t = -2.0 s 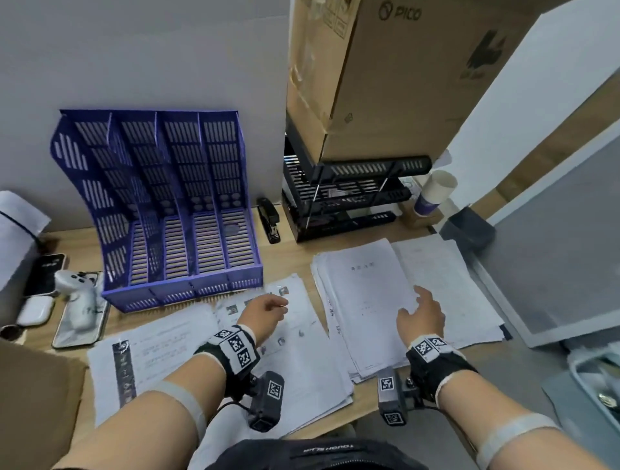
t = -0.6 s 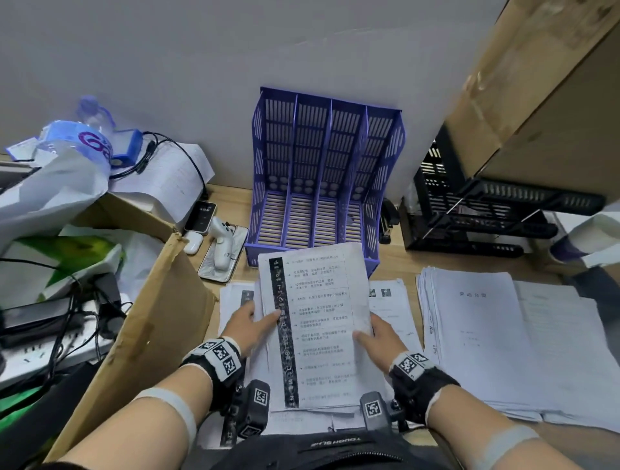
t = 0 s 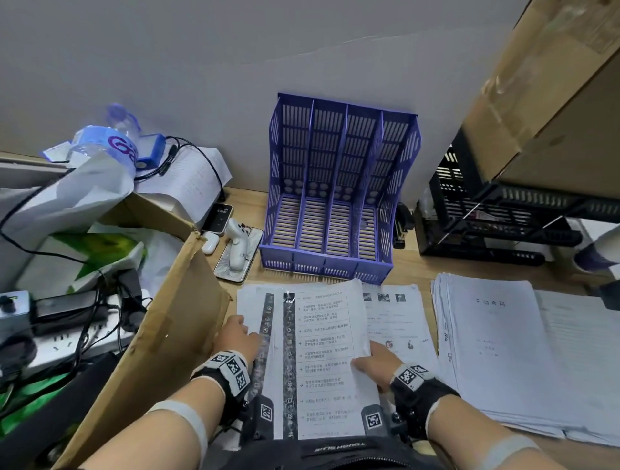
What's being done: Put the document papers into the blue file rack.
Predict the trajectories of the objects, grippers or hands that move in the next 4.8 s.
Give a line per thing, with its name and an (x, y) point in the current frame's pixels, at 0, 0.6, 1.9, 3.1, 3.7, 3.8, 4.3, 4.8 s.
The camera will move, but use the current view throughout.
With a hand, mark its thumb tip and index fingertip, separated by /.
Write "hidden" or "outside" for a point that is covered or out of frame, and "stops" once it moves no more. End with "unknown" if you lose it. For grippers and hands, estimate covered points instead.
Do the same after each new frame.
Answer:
paper stack with black side stripe: (315, 359) (329, 342) (346, 350) (303, 313) (295, 300) (287, 277) (265, 189) (312, 251)
blank white paper sheet: hidden hidden (279, 286) (362, 301) (375, 292) (374, 290) (327, 340) (302, 400)
left hand: (251, 333)/(242, 319) (292, 317)/(298, 312) (232, 283)/(244, 260) (291, 290)/(296, 298) (283, 279)/(283, 275) (271, 261)/(271, 256) (228, 198)/(230, 192) (263, 231)/(265, 223)
right hand: (353, 364)/(346, 353) (355, 356)/(354, 348) (386, 350)/(379, 342) (394, 324)/(401, 328) (403, 321)/(400, 312) (402, 318)/(397, 308) (373, 344)/(367, 346) (382, 282)/(366, 286)

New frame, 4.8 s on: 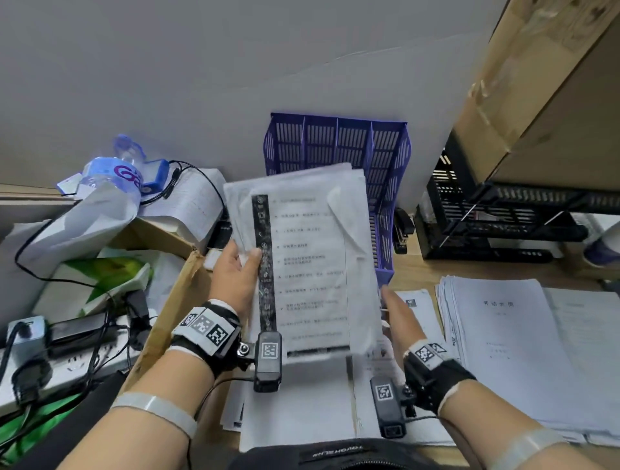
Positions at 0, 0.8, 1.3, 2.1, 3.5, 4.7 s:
paper stack with black side stripe: (305, 264) (334, 316) (327, 370) (305, 406) (293, 356) (295, 278)
paper stack with dense text: (417, 315) (417, 315) (260, 235) (392, 329) (403, 372) (403, 372)
left hand: (258, 247)/(260, 239) (281, 281)/(291, 287) (230, 231)/(239, 230) (352, 292)/(358, 289) (275, 356)/(227, 343) (276, 294)/(259, 277)
right hand: (380, 290)/(365, 295) (390, 310)/(381, 314) (372, 349)/(369, 358) (425, 355)/(425, 338) (358, 377)/(343, 357) (341, 291)/(338, 272)

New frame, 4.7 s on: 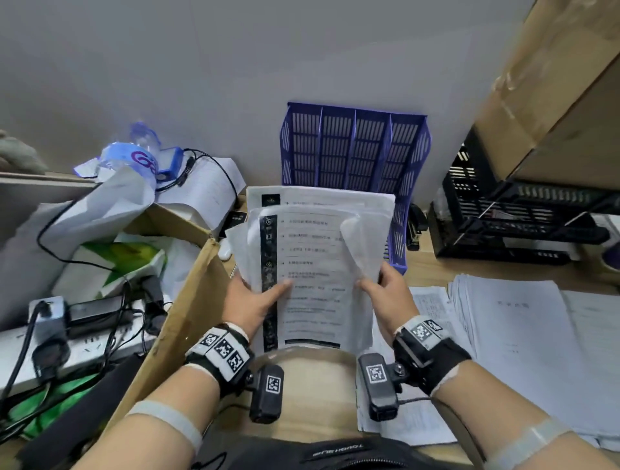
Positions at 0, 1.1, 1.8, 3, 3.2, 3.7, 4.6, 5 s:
paper stack with black side stripe: (310, 269) (326, 291) (270, 180) (288, 183) (298, 191) stops
paper stack with dense text: (417, 388) (417, 388) (417, 388) (417, 388) (417, 388) (399, 355) (402, 255) (416, 185)
left hand: (290, 284)/(274, 267) (302, 297)/(296, 285) (266, 217)/(261, 224) (290, 216)/(287, 232) (301, 249)/(292, 272) (382, 334)/(372, 335) (367, 269)/(366, 275) (385, 259)/(383, 225)
right hand: (355, 284)/(353, 266) (357, 303)/(356, 289) (325, 212)/(340, 190) (334, 175)/(326, 168) (389, 261)/(380, 260) (435, 357)/(440, 349) (410, 291)/(429, 296) (381, 224)/(382, 227)

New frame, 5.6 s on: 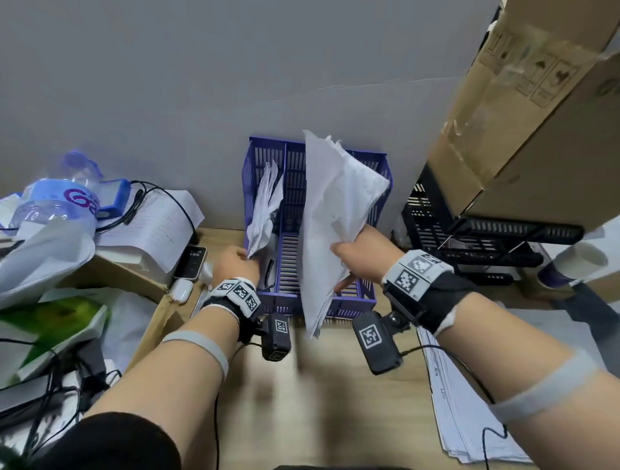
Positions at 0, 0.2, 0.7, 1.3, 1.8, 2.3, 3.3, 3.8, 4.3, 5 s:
paper stack with black side stripe: (264, 211) (250, 217) (252, 212) (268, 230) stops
paper stack with dense text: (331, 223) (315, 205) (312, 189) (310, 229) (310, 229) (310, 229) (310, 229) (310, 229) (295, 205) (306, 219)
thick paper stack with title page: (470, 407) (470, 407) (470, 407) (470, 407) (470, 407) (527, 353) (467, 351) (491, 274) (379, 248) (357, 213)
left hand: (252, 258)/(243, 252) (238, 242)/(232, 246) (237, 229)/(234, 240) (270, 285)/(266, 306) (440, 360)/(422, 365) (466, 359)/(446, 360) (400, 346)/(398, 343) (409, 310)/(417, 277) (309, 271)/(295, 245) (329, 267)/(330, 250)
right hand: (334, 245)/(332, 238) (318, 234)/(316, 223) (311, 226)/(305, 221) (309, 276)/(306, 275) (493, 370)/(491, 363) (525, 391)/(533, 375) (466, 353)/(478, 351) (398, 279)/(394, 279) (378, 269)/(373, 256) (355, 236)/(357, 226)

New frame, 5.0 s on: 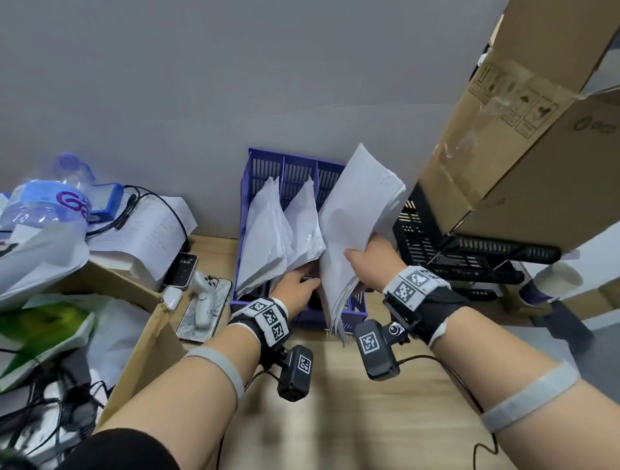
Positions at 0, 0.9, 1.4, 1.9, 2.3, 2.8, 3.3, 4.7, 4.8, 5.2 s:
thick paper stack with title page: (354, 228) (352, 199) (350, 206) (316, 202) (330, 235) stops
paper stack with printed forms: (547, 344) (547, 344) (547, 344) (547, 344) (547, 344) (547, 344) (545, 385) (425, 343) (418, 354) (432, 300)
left hand: (323, 279)/(324, 262) (331, 280)/(319, 247) (317, 285)/(309, 251) (320, 293)/(312, 286) (353, 302)/(357, 328) (486, 381)/(487, 383) (524, 397)/(513, 400) (397, 347)/(384, 316) (388, 353)/(383, 336) (402, 317)/(398, 330)
right hand: (350, 250)/(351, 240) (341, 232)/(341, 230) (334, 232)/(336, 232) (321, 252)/(315, 231) (369, 311)/(361, 295) (544, 420)/(534, 406) (537, 446)/(517, 424) (457, 371)/(458, 351) (453, 377)/(452, 358) (394, 323)/(412, 313)

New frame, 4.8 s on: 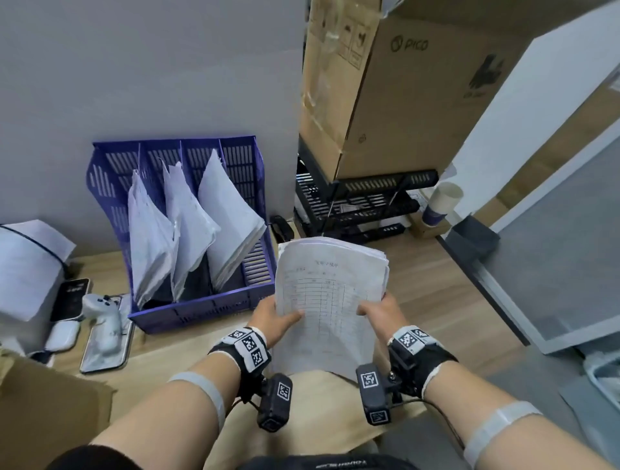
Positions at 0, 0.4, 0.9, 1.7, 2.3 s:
paper stack with printed forms: (327, 302) (301, 247) (264, 227) (229, 190) (215, 175)
left hand: (303, 310)/(298, 296) (301, 273)/(296, 287) (252, 269)/(243, 241) (245, 260)/(219, 220) (252, 248)/(226, 213)
right hand: (360, 312)/(359, 295) (280, 282)/(310, 267) (301, 254)/(302, 261) (261, 210)/(258, 200) (244, 207)/(249, 209)

